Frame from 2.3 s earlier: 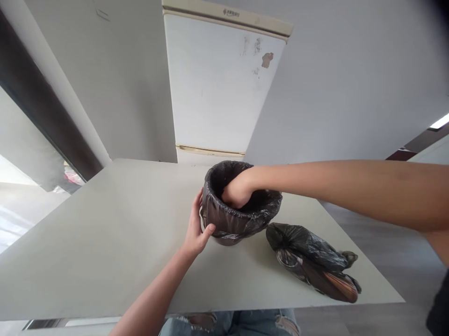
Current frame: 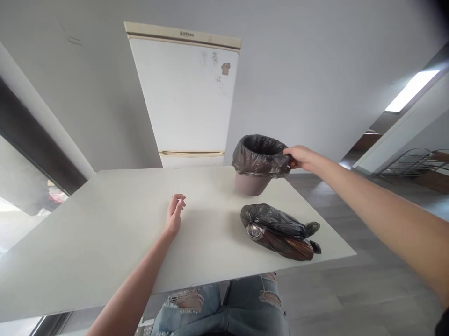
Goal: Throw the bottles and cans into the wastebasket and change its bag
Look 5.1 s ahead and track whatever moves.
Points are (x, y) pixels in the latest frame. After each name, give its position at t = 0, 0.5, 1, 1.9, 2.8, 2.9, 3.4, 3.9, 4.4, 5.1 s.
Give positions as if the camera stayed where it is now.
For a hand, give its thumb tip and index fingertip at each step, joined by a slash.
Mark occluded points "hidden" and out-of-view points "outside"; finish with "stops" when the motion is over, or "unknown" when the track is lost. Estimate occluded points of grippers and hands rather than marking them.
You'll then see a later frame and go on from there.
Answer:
small mauve wastebasket: (255, 173) (271, 181) stops
black bin liner: (261, 157) (278, 165) stops
black plastic trash bag: (279, 231) (279, 231) (279, 231) (231, 213) (194, 196) (193, 196) (194, 191) (200, 184) (197, 185) (200, 187)
left hand: (180, 200)/(184, 201) (183, 201)/(186, 202) (182, 201)/(185, 202) (183, 201)/(186, 203) (184, 199)/(174, 194) (183, 199)/(175, 194) (200, 208)/(200, 201) (205, 200)/(210, 197) (195, 197)/(198, 196) (196, 200)/(198, 200)
right hand: (281, 157)/(283, 156) (295, 162)/(300, 163) (316, 156)/(317, 156) (247, 236)/(246, 201) (212, 210)/(209, 198) (212, 210)/(209, 202) (215, 193)/(215, 197) (220, 188)/(221, 193) (217, 194)/(219, 192) (214, 198)/(214, 196)

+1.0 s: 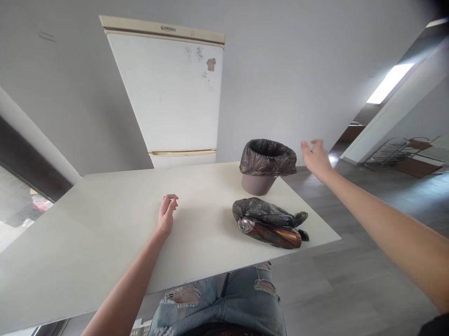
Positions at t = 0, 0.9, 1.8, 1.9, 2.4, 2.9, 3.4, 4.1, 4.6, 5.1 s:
black plastic trash bag: (269, 223) (223, 209) (186, 195) (186, 194) (186, 190) (192, 183) (189, 183) (192, 185) (192, 186) (196, 187)
left hand: (174, 200)/(178, 201) (175, 200)/(179, 201) (176, 197)/(166, 193) (175, 197)/(167, 193) (192, 206)/(192, 199) (198, 198)/(202, 194) (187, 196)/(190, 194) (188, 198)/(190, 198) (177, 195)/(179, 196) (176, 193)/(178, 195)
right hand: (302, 148)/(303, 149) (239, 229)/(237, 196) (205, 207)/(202, 195) (205, 207)/(202, 199) (206, 190)/(207, 194) (212, 185)/(213, 189) (209, 191)/(211, 189) (206, 195)/(207, 194) (217, 184)/(217, 187) (223, 186)/(221, 182)

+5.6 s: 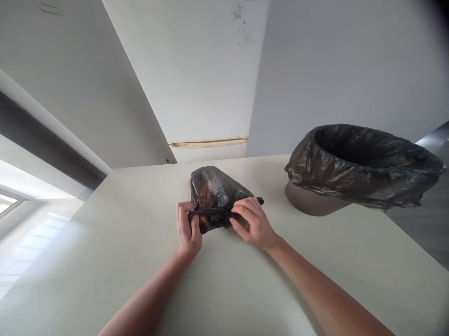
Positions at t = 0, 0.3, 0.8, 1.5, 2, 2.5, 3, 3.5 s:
black plastic trash bag: (218, 197) (217, 196) (216, 197) (216, 200) (215, 206) (215, 208) (210, 207) (211, 206)
left hand: (192, 214)/(195, 215) (207, 220)/(207, 209) (214, 219)/(216, 217) (194, 211)/(199, 212) (170, 208)/(176, 207) (165, 209)/(170, 207) (164, 210)/(159, 207) (216, 259)/(211, 264)
right hand: (233, 219)/(231, 216) (226, 224)/(226, 216) (231, 219)/(227, 217) (248, 213)/(244, 217) (250, 212)/(243, 226) (237, 217)/(231, 219) (248, 211)/(230, 193) (240, 214)/(229, 219)

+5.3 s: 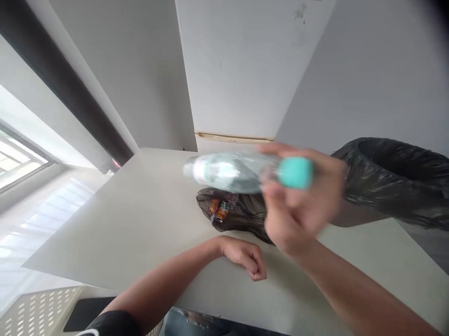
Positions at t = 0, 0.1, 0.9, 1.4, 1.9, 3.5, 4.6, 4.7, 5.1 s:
black plastic trash bag: (236, 211) (236, 211) (236, 211) (236, 211) (239, 200) (235, 201) stops
clear bottle with teal cap: hidden (187, 159) (163, 169) stops
clear bottle with teal cap: hidden hidden hidden hidden hidden (283, 164) (150, 194) (146, 196) (140, 204)

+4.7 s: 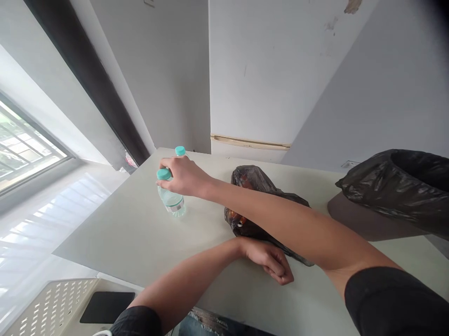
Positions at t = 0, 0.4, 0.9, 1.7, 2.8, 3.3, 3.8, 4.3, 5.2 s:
orange soda can: (236, 218) (236, 218) (236, 218) (236, 218) (251, 212) (303, 219) (241, 177) (215, 179) (218, 180)
right hand: (159, 184)/(167, 179) (148, 195)/(161, 188) (150, 187)/(162, 178) (257, 227)/(252, 233) (250, 217)/(244, 204) (313, 226)/(298, 201) (249, 183)/(248, 164) (215, 182)/(217, 173) (256, 182)/(256, 185)

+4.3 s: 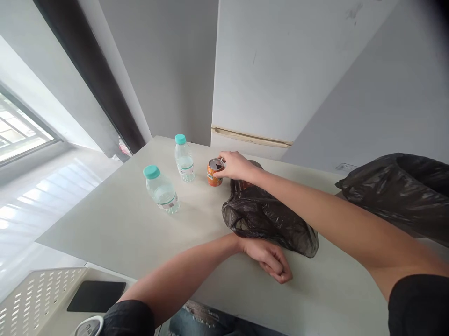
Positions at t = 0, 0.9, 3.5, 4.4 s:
black plastic trash bag: (266, 217) (266, 217) (288, 217) (327, 270)
orange soda can: hidden hidden (304, 230) (286, 221)
left hand: (278, 280)/(269, 274) (278, 277)/(268, 271) (305, 278)/(291, 282) (289, 267)/(274, 263)
right hand: (215, 175)/(218, 166) (261, 177)/(260, 181) (304, 236)/(298, 227) (297, 244)/(289, 199)

